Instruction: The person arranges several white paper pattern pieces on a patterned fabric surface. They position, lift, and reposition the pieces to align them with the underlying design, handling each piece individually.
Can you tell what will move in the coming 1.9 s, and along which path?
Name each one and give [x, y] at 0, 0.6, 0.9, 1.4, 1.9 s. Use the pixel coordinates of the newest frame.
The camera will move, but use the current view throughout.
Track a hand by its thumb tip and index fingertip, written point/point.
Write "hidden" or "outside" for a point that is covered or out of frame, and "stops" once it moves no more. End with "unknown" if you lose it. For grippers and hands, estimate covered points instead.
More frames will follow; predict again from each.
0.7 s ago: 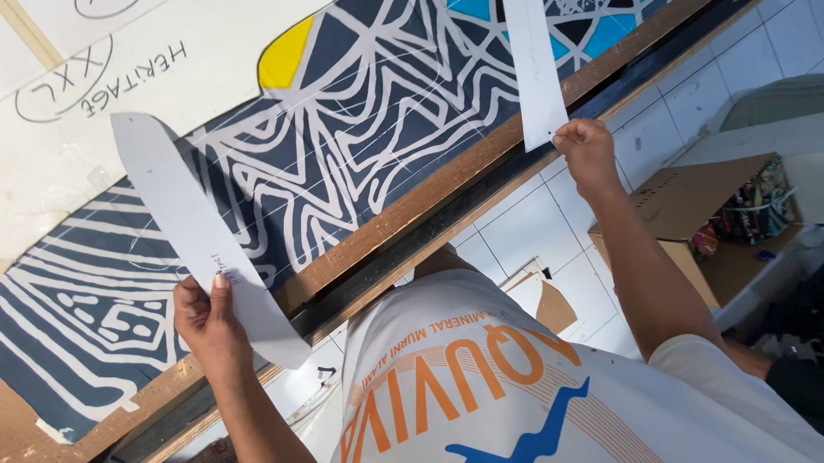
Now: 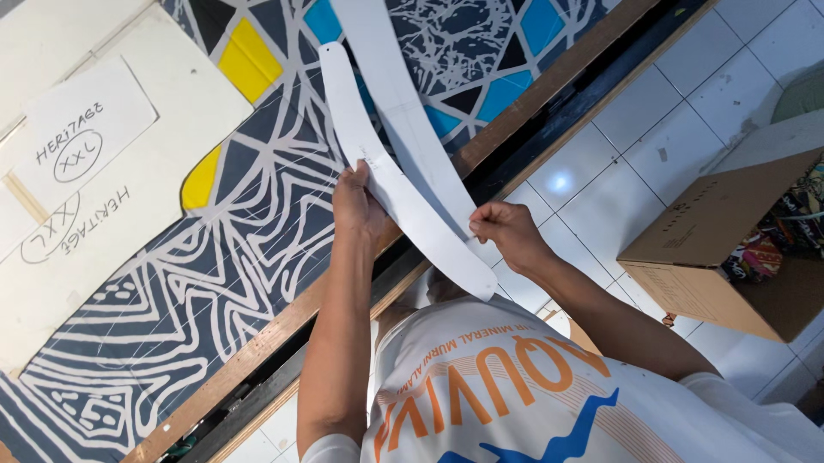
narrow curved white paper pattern with rounded ends: [384, 184] [354, 126] [228, 139] [106, 221] [76, 247]
wide white paper pattern with squared ends: [398, 100] [346, 119] [238, 135] [124, 221] [92, 248]
left hand: [359, 161]/[363, 158] [348, 131]/[322, 116] [237, 147]/[234, 144] [101, 231]/[113, 229] [57, 261]/[45, 256]
right hand: [472, 226]/[471, 225] [514, 255]/[512, 256] [468, 247]/[466, 250] [462, 257]/[459, 261] [462, 267]/[464, 272]

